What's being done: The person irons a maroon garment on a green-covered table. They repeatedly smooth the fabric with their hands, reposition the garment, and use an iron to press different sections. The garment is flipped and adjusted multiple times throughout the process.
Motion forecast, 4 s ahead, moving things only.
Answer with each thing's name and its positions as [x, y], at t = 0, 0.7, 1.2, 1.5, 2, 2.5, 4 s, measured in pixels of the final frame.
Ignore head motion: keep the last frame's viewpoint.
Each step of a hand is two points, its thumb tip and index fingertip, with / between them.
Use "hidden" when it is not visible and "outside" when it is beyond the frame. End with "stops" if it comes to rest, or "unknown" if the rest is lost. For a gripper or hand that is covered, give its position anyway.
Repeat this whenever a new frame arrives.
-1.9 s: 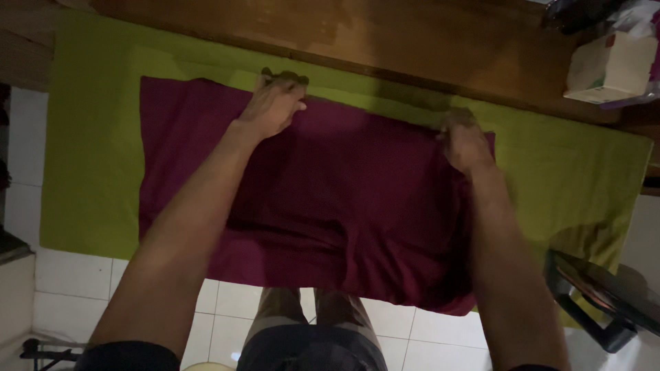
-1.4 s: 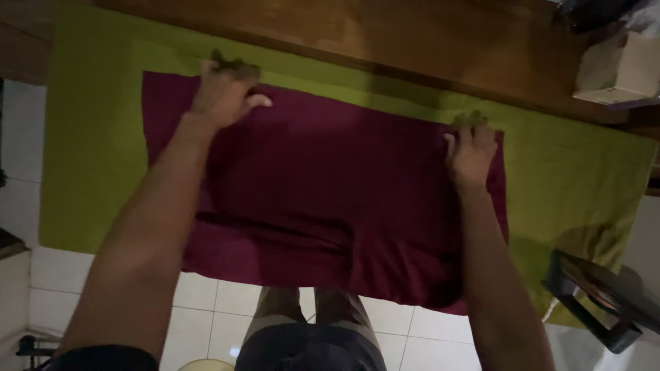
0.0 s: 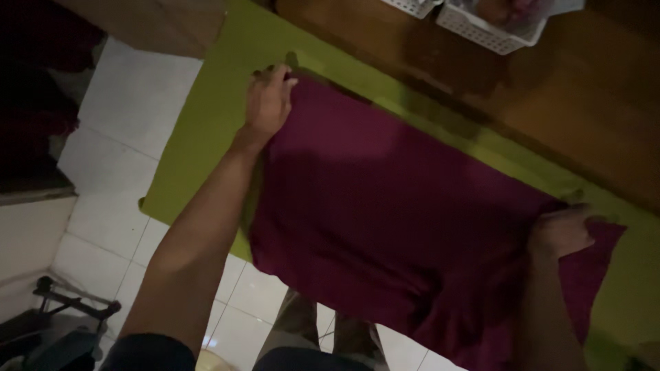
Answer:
maroon garment: [412, 232] [429, 227] [428, 218] [416, 221] [430, 218] stops
clothes iron: outside outside outside outside outside outside [391, 160]
left hand: [290, 80]/[287, 73] [290, 158]/[281, 158] [278, 150]/[272, 148] [268, 156]/[261, 148] [423, 250]/[430, 223] [449, 277]/[458, 245] [345, 207]/[312, 153]
right hand: [563, 203]/[579, 204] [277, 209]/[299, 185] [330, 234]/[343, 211] [428, 297]/[438, 283] outside outside [391, 136]/[414, 140]

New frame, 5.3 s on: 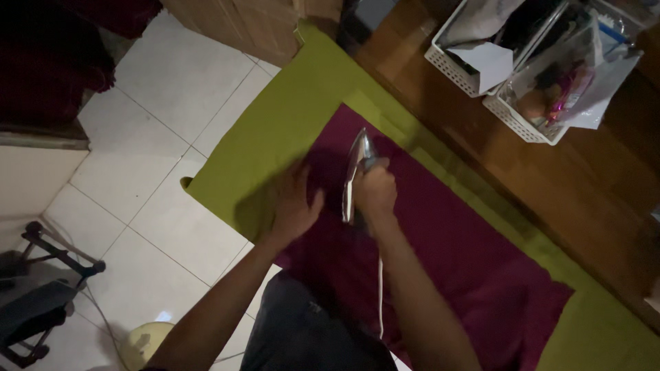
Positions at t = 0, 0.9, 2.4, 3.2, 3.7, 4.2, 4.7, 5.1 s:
maroon garment: [418, 253] [419, 245] [415, 250] [423, 281] stops
clothes iron: [360, 179] [346, 171] [321, 179] [356, 177] [385, 205] [389, 217] [409, 228] [424, 243]
left hand: [321, 196]/[303, 161] [339, 108]/[339, 106] [289, 209]/[287, 209] [312, 197]/[310, 174] [328, 187]/[320, 161] [350, 178]/[348, 150] [359, 171]/[354, 139] [358, 170]/[353, 137]
right hand: [359, 170]/[375, 168] [344, 156]/[361, 158] [322, 167]/[341, 166] [358, 167]/[375, 164] [387, 193]/[407, 193] [390, 207]/[406, 209] [411, 224]/[427, 223] [425, 238]/[441, 241]

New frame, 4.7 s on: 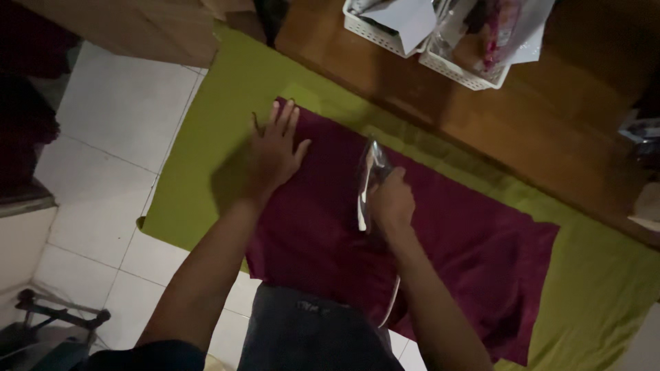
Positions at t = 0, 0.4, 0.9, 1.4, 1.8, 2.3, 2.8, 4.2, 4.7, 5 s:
maroon garment: [397, 232] [397, 232] [397, 232] [397, 232] [397, 232] [397, 232] [397, 232] [394, 248] [394, 248] [393, 242]
clothes iron: [374, 188] [392, 199] [402, 204] [392, 211] [371, 219] [350, 241] [344, 237] [342, 228] [347, 229] [363, 224]
left hand: [309, 142]/[294, 109] [308, 140]/[293, 107] [305, 140]/[290, 107] [305, 141]/[291, 108] [298, 147]/[289, 115] [296, 151]/[288, 123] [270, 186]/[261, 164] [256, 230]/[252, 234] [255, 229]/[249, 236] [267, 198]/[251, 185]
right hand: [376, 183]/[394, 177] [393, 193]/[412, 192] [405, 200]/[422, 199] [394, 204]/[409, 204] [358, 225]/[376, 212] [324, 260]/[339, 238] [317, 248]/[329, 230] [320, 244]/[330, 227] [327, 241]/[334, 220] [338, 236]/[353, 220]

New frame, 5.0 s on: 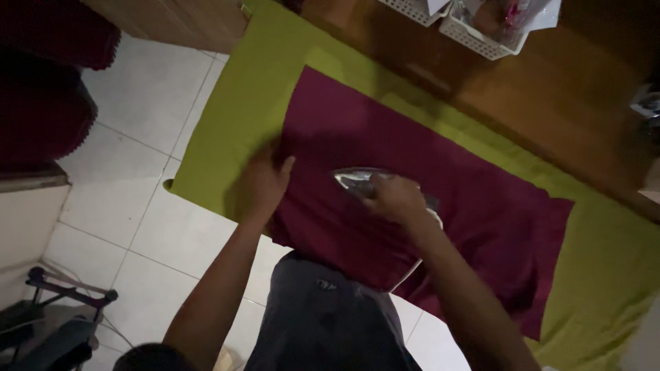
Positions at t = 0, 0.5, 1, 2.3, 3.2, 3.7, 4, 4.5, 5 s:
maroon garment: [412, 206] [403, 193] [396, 195] [399, 209] stops
clothes iron: [384, 189] [329, 155] [321, 126] [414, 176] [450, 206] [455, 211] [482, 213] [475, 225] [478, 227]
left hand: [292, 158]/[276, 145] [297, 86]/[290, 76] [292, 63]/[290, 61] [388, 163]/[395, 137] [404, 167]/[402, 135] [424, 190]/[438, 167] stops
right hand: [359, 199]/[373, 185] [297, 164]/[317, 156] [300, 127]/[320, 117] [415, 160]/[437, 173] [460, 194]/[477, 206] [472, 202]/[488, 211] [505, 205]/[520, 216] [499, 220]/[506, 232] [504, 222]/[510, 234]

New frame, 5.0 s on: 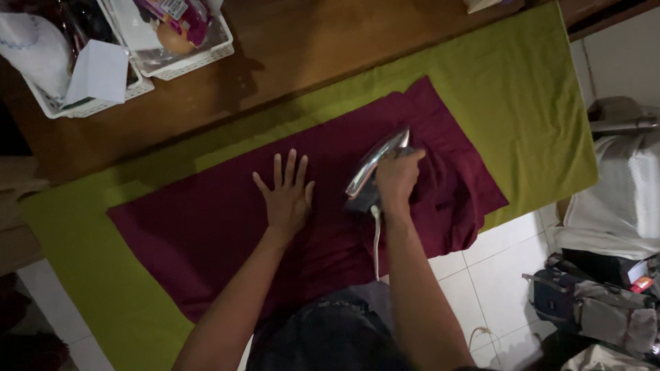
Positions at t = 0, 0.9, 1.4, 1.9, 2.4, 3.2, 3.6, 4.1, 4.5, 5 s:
clothes iron: [378, 171] [362, 179] [372, 174] [352, 174] [376, 164] [357, 217] [340, 248] [317, 266] [345, 258] [326, 269]
left hand: [311, 184]/[304, 158] [312, 182]/[304, 156] [311, 183]/[304, 156] [311, 184]/[304, 157] [307, 184]/[300, 158] [317, 277]/[278, 247] [295, 299]/[249, 274] [273, 315]/[231, 292] [270, 317]/[228, 295] [271, 319]/[215, 301]
right hand: [391, 151]/[408, 152] [368, 162]/[385, 161] [383, 151]/[400, 152] [354, 158]/[373, 149] [382, 146]/[404, 136] [349, 224]/[348, 203] [327, 275]/[331, 252] [309, 296]/[305, 274] [331, 285]/[328, 264] [314, 296]/[317, 273]

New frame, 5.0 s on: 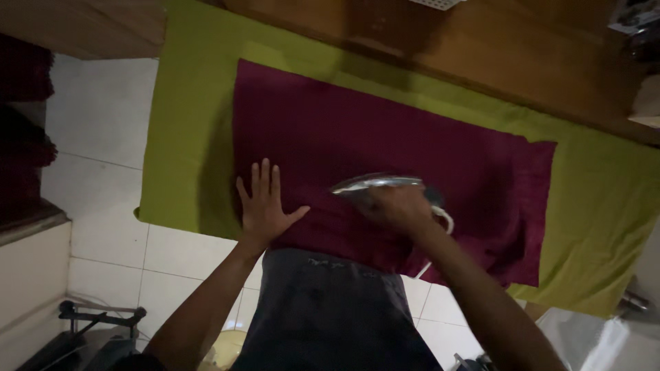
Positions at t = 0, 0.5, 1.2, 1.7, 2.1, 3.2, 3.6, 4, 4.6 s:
clothes iron: [386, 194] [374, 185] [442, 151] [484, 145] [422, 125] [432, 131] [484, 145] [476, 149] [438, 198]
left hand: [308, 210]/[274, 165] [306, 207]/[269, 164] [314, 184]/[277, 157] [309, 146]/[286, 115] [298, 126]/[275, 96] [273, 112]/[255, 87] [343, 133]/[336, 102] [384, 163]/[387, 136] [339, 169]/[338, 141]
right hand: [364, 209]/[373, 194] [349, 199]/[359, 181] [436, 138]/[454, 142] [467, 148]/[485, 137] [403, 134]/[415, 120] [413, 133]/[424, 125] [469, 148]/[484, 139] [458, 159]/[466, 147] [424, 217]/[419, 199]

